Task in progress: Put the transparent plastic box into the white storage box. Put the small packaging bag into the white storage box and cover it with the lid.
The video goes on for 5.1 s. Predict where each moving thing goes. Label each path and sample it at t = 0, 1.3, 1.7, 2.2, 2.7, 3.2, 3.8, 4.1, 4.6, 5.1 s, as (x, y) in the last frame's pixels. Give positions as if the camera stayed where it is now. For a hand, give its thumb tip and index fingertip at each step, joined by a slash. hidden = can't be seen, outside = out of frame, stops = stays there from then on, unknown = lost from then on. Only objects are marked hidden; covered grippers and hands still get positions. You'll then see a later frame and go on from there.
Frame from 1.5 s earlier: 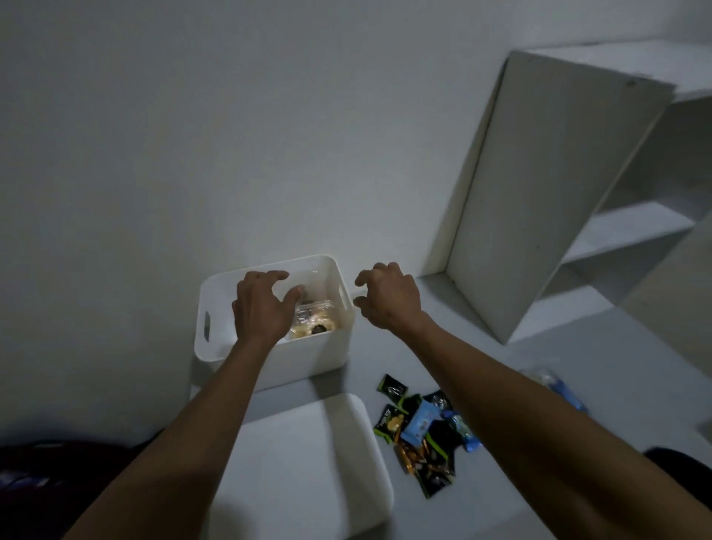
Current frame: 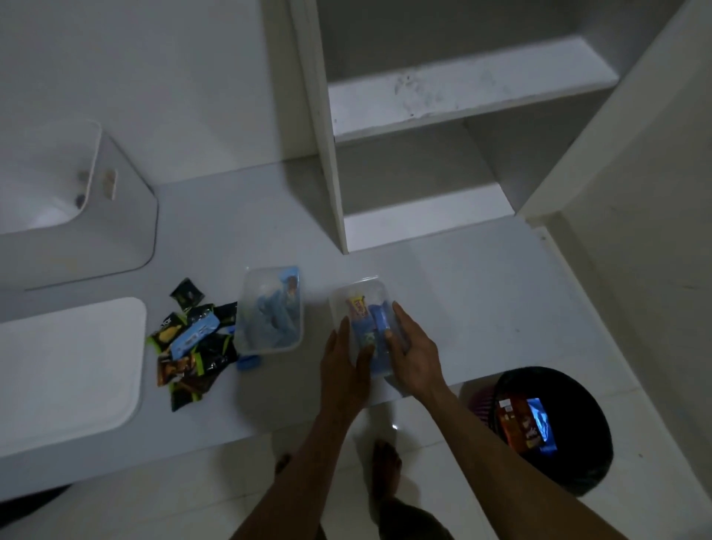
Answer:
clear plastic box with blue and yellow snack bars: (367, 323) (257, 294) (237, 301) (25, 250) outside outside (41, 221) (30, 220) (30, 216) (30, 212)
left hand: (369, 341)/(348, 314) (251, 308)/(227, 281) (233, 320)/(199, 288) outside outside outside (10, 228)/outside outside outside (130, 344)/(140, 328)
right hand: (389, 329)/(398, 305) (265, 306)/(290, 279) (239, 311)/(281, 271) (24, 253)/(80, 194) outside outside outside/(31, 189) outside outside (183, 335)/(206, 299)

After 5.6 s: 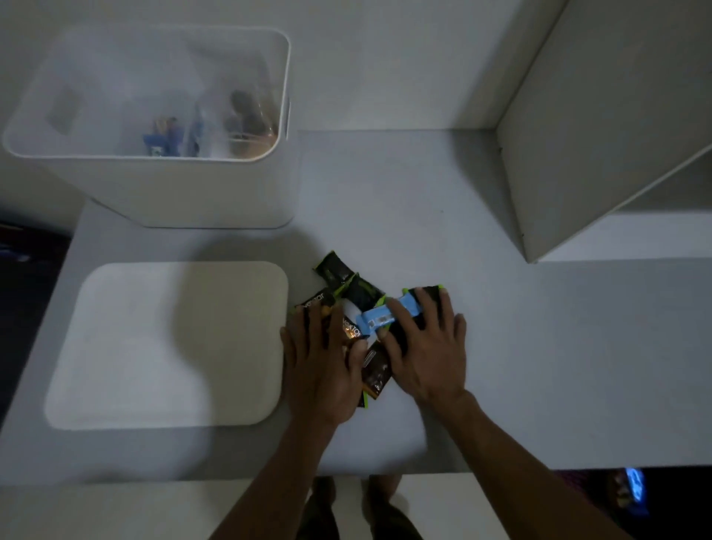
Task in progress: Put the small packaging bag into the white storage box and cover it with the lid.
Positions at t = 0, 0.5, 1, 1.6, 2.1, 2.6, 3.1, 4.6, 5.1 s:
bunch of blue and black snack packets: (405, 314) (419, 308) (423, 298) (429, 269) (271, 55) (233, 104) (225, 140) stops
bunch of black and orange snack packets: (332, 325) (341, 322) (343, 307) (323, 295) (121, 69) (173, 120) hidden hidden hidden
second black sachet with green edges: (362, 292) (362, 292) (362, 292) (362, 292) (362, 292) hidden hidden (385, 275) (414, 312)
left hand: (358, 339)/(335, 310) (371, 325)/(350, 310) (366, 304)/(350, 312) (339, 266)/(329, 295) outside/(88, 32) outside/(158, 57) outside/(131, 42) (344, 264)/(331, 281) (308, 270)/(305, 310)
right hand: (385, 331)/(395, 304) (405, 315)/(420, 298) (412, 297)/(426, 287) (429, 275)/(441, 259) outside (182, 30)/(218, 53) (258, 43)/(257, 62) (372, 269)/(391, 277) (398, 299)/(411, 312)

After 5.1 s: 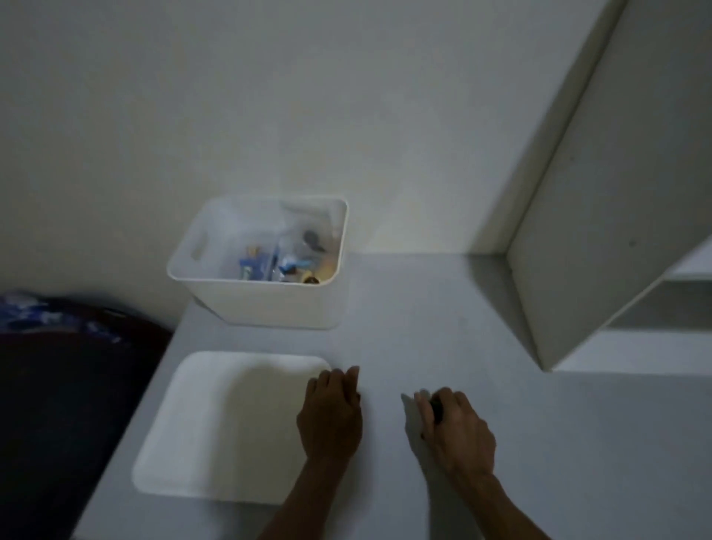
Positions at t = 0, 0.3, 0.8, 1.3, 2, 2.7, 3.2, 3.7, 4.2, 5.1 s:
second black sachet with green edges: (436, 409) (359, 285) (292, 222) hidden hidden hidden hidden hidden hidden hidden
white storage box lid: (234, 425) (234, 425) (234, 425) (234, 425) (234, 425) (231, 424) (204, 448) (180, 318) (241, 241) (268, 237)
left hand: (354, 367)/(348, 399) (260, 257)/(266, 283) (256, 211)/(267, 234) (235, 210)/(251, 236) (140, 422)/(158, 411) (172, 420)/(165, 402) (150, 460)/(128, 422) (124, 332)/(102, 289) (205, 245)/(174, 225) (222, 230)/(201, 229)
right hand: (422, 396)/(434, 409) (342, 273)/(361, 292) (279, 211)/(299, 232) (299, 226)/(303, 247) (301, 409)/(328, 387) (290, 426)/(322, 411) (241, 490)/(305, 450) (231, 339)/(299, 305) (276, 245)/(325, 233) (321, 225)/(351, 222)

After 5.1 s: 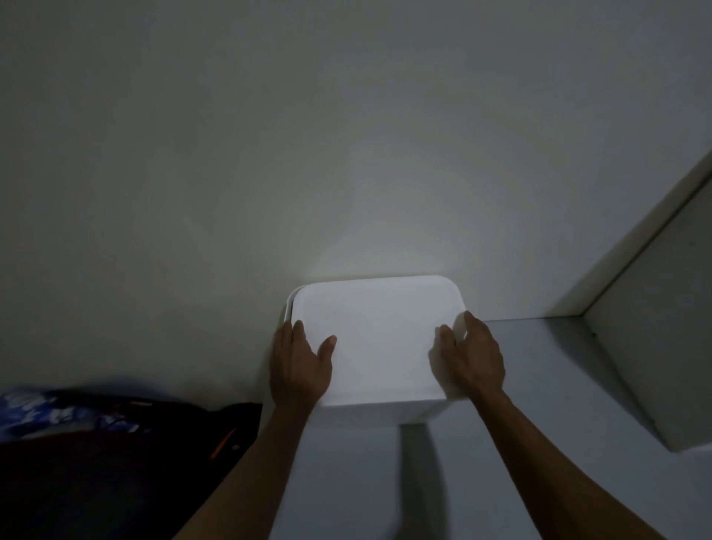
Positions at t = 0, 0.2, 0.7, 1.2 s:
left hand: (332, 338)/(296, 332) (322, 334)/(286, 321) (316, 337)/(284, 323) (322, 339)/(290, 321)
right hand: (446, 325)/(468, 315) (438, 329)/(460, 320) (444, 333)/(468, 324) (429, 333)/(450, 322)

